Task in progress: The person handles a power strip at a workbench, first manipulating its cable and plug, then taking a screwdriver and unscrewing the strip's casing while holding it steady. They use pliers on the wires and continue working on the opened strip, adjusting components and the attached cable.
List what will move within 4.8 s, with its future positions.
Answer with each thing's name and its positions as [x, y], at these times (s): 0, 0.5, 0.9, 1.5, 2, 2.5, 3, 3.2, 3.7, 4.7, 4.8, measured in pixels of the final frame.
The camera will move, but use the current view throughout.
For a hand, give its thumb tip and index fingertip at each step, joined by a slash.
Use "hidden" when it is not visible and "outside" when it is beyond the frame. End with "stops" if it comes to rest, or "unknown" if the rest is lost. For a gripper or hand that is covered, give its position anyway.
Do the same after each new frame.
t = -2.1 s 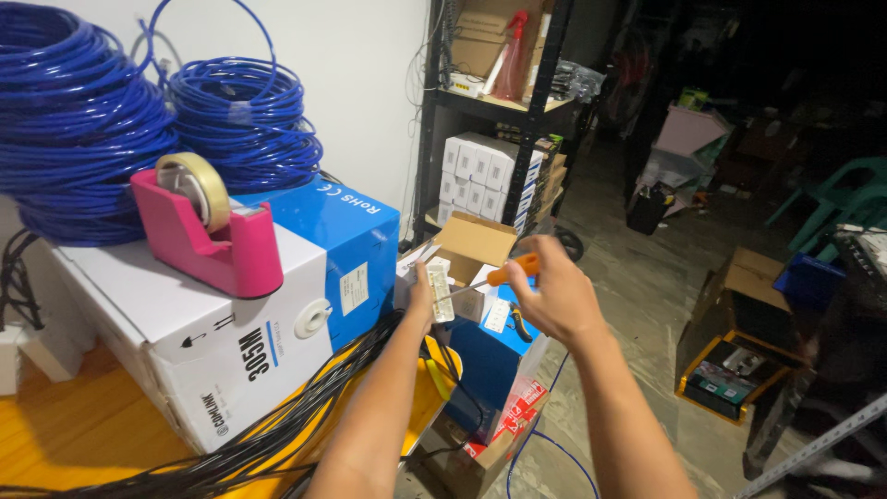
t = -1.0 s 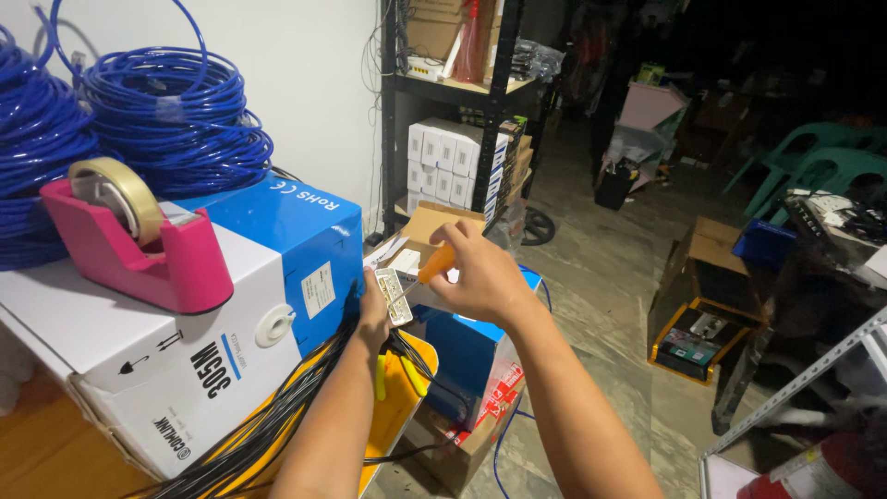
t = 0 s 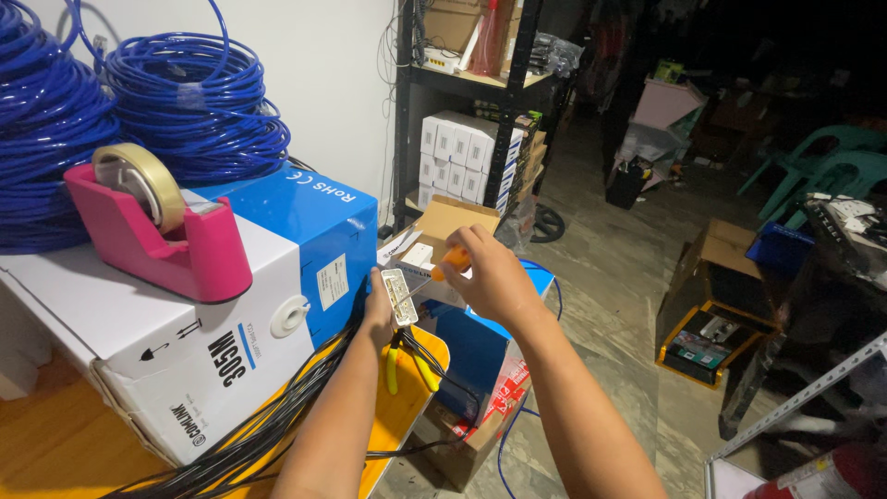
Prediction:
orange-handled screwdriver: [442, 270] [458, 265] [519, 244] [505, 280] [537, 289] [543, 307] [514, 288] stops
white power strip casing: [399, 297] [398, 297] [396, 300] [404, 316] [410, 322] [412, 323] [410, 327] stops
black power cable: [473, 406] [472, 407] [471, 407] [474, 419] [485, 428] [487, 431] [484, 433] [485, 436] [485, 435] [461, 420] [453, 417]
left hand: [374, 262]/[402, 272] [373, 264]/[404, 272] [370, 268]/[403, 273] [378, 284]/[414, 290] [384, 294]/[420, 303] [388, 294]/[423, 301] [384, 299]/[418, 303] [386, 299]/[420, 305] [387, 297]/[424, 307] stops
right hand: [442, 269]/[451, 245] [453, 261]/[471, 218] [502, 236]/[532, 223] [500, 293]/[507, 287] [536, 297]/[548, 294] [545, 315]/[556, 313] [510, 298]/[522, 291] [528, 291]/[530, 291] [456, 305]/[454, 297] [426, 326]/[428, 321] [427, 324]/[432, 323]

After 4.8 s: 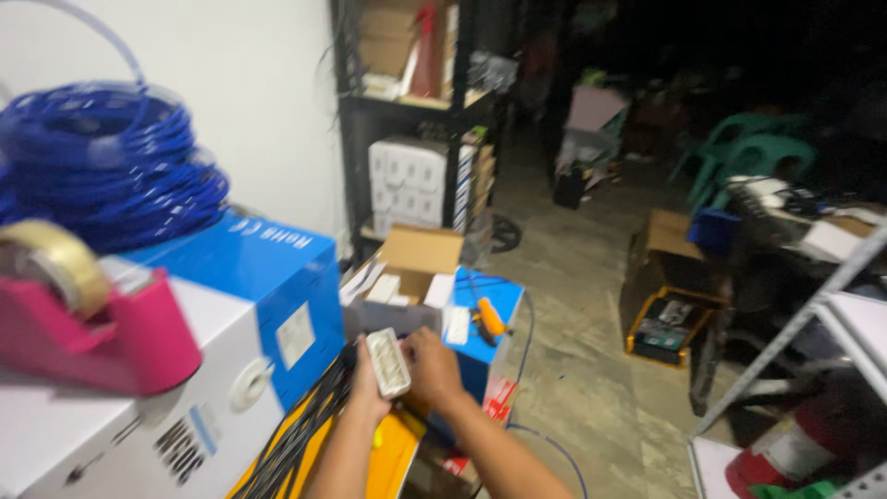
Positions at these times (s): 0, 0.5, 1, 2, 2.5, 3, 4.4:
white power strip casing: [387, 363] [394, 375] [401, 368] [401, 359] [401, 358] [417, 359] [423, 377]
black power cable: [441, 446] [429, 439] [478, 477] [481, 473] [483, 461] [442, 450] [452, 465]
left hand: [360, 334]/[401, 333] [363, 341]/[404, 348] [370, 340]/[402, 339] [365, 335]/[403, 340] [362, 333]/[403, 333] [364, 326]/[375, 343] [410, 353]/[428, 343]
right hand: [401, 353]/[406, 351] [428, 350]/[434, 345] [483, 342]/[483, 345] [400, 376]/[400, 371] [418, 345]/[424, 344] [426, 350]/[431, 348] [442, 338]/[445, 340]

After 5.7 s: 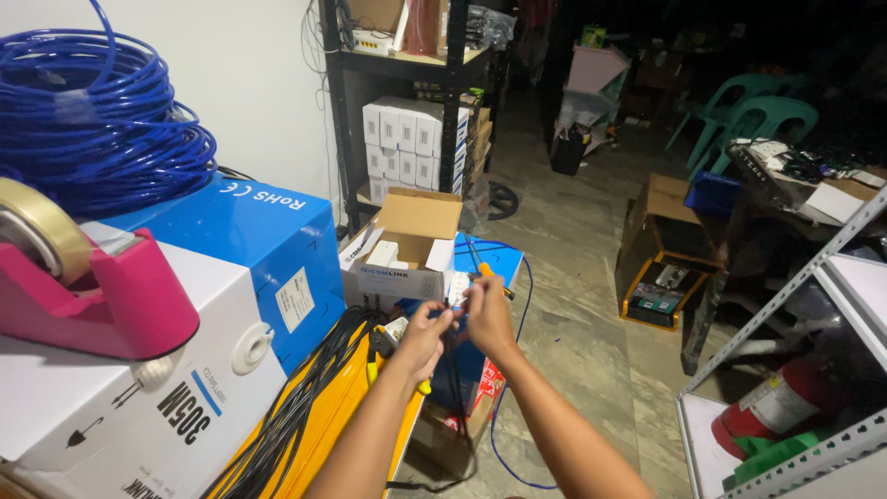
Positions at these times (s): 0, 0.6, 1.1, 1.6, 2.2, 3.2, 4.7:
black power cable: [466, 432] [475, 361] [481, 359] [465, 377] [470, 399] [448, 394] [460, 404]
left hand: [452, 310]/[450, 305] [489, 277]/[494, 271] [499, 267]/[502, 271] [507, 267]/[508, 275] [479, 283]/[483, 288] [483, 294]/[484, 289] [489, 294]/[490, 295]
right hand: [475, 287]/[477, 287] [483, 354]/[482, 360] [485, 362]/[483, 363] [533, 283]/[540, 285] [511, 284]/[515, 286] [491, 284]/[491, 286] [499, 294]/[502, 290]

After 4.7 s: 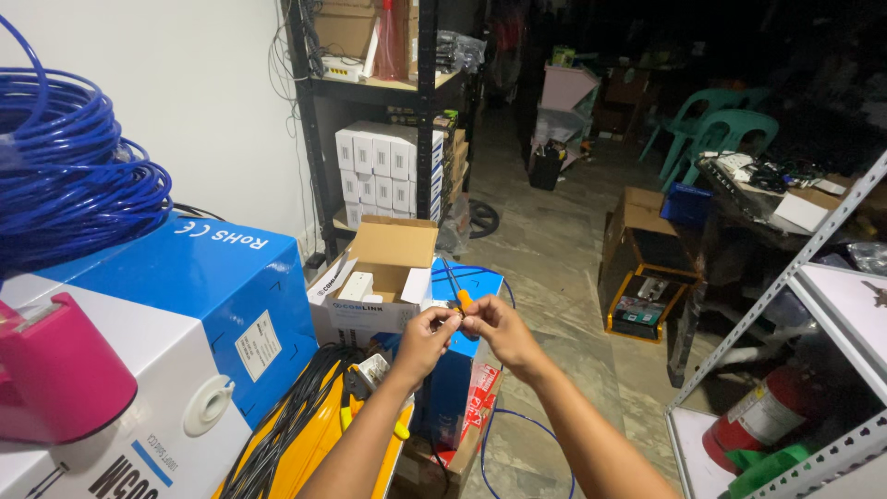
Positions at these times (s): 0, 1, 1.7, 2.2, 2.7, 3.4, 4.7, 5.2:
black power cable: [430, 438] [433, 440] [436, 437] [438, 444] [414, 421] [442, 440] [442, 437] [435, 443]
right hand: [466, 320]/[469, 314] [472, 332]/[474, 326] [485, 314]/[485, 320] [478, 329]/[477, 325] [470, 318]/[468, 318] [462, 315]/[463, 317] [468, 316]/[467, 321] [473, 317]/[472, 324]

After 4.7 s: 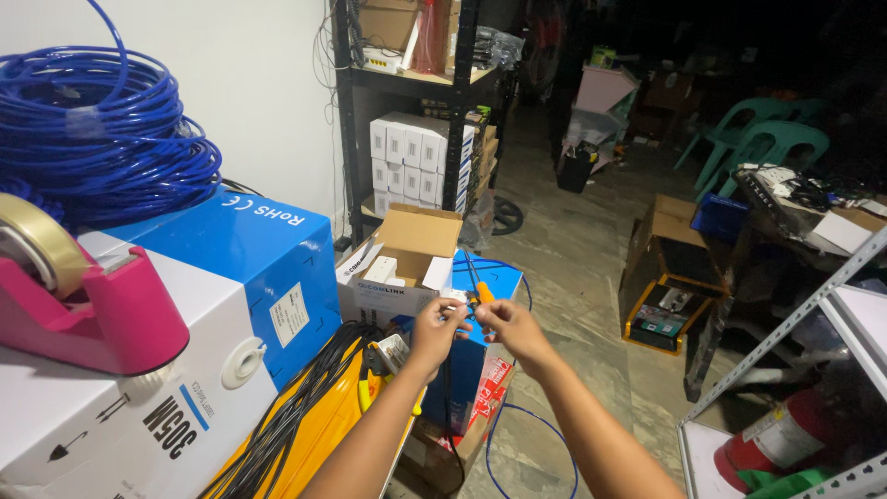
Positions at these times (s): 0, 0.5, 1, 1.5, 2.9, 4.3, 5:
black power cable: [448, 423] [440, 429] [447, 426] [449, 423] [443, 428] [453, 449] [455, 448]
left hand: [464, 309]/[464, 307] [466, 327]/[467, 324] [455, 320]/[457, 329] [456, 320]/[462, 322] stops
right hand: [481, 310]/[480, 315] [486, 312]/[485, 318] [472, 330]/[476, 331] [476, 306]/[480, 306] [477, 315]/[472, 317] [478, 341]/[474, 339] [483, 338]/[476, 336]

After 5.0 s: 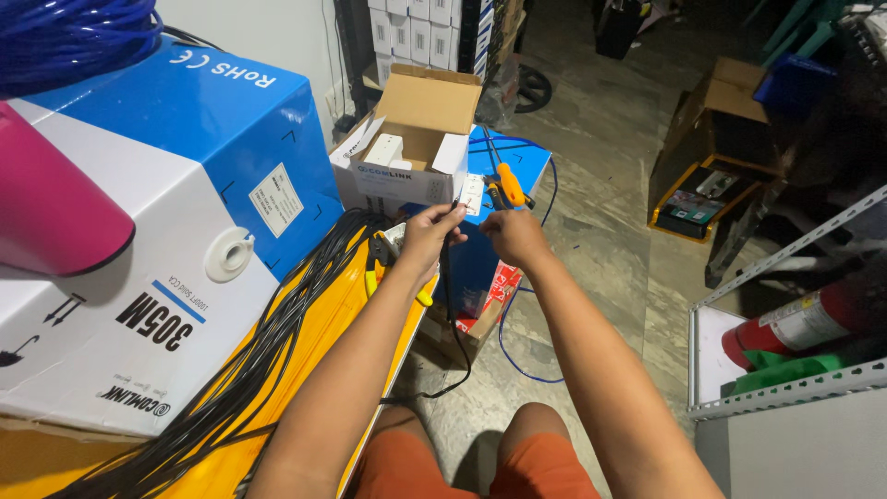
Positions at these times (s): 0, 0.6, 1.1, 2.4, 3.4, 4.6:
black power cable: [457, 335] [457, 330] [461, 333] [456, 326] [478, 316] [485, 282]
left hand: [462, 211]/[465, 210] [465, 209]/[468, 211] [468, 206]/[471, 208] [463, 214]/[459, 212] [475, 210]/[473, 203] [474, 163]/[448, 147]
right hand: [491, 231]/[484, 229] [491, 229]/[486, 228] [490, 227]/[484, 226] [482, 194]/[485, 178] [476, 202]/[477, 204] [486, 128]/[489, 135]

